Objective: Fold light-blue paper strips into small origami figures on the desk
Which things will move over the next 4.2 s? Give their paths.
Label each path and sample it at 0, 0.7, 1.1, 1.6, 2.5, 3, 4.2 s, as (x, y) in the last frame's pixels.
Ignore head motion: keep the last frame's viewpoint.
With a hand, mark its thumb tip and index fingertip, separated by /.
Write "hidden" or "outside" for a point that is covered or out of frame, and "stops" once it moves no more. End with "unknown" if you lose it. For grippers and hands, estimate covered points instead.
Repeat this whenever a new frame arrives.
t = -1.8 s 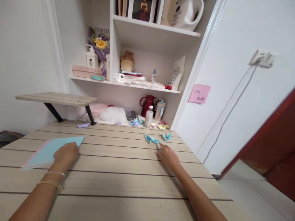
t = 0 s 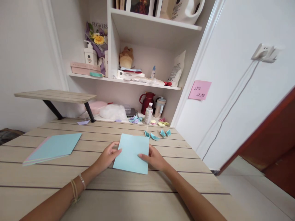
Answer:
light-blue paper sheet: (132, 153) (130, 167) (133, 169) (131, 167) hidden hidden (131, 168)
left hand: (123, 150)/(122, 146) (121, 147)/(125, 145) (128, 159)/(125, 145) (125, 173)/(127, 154) unknown
right hand: (142, 154)/(139, 148) (134, 168)/(136, 143) (133, 171)/(131, 153) (133, 172)/(130, 159) unknown

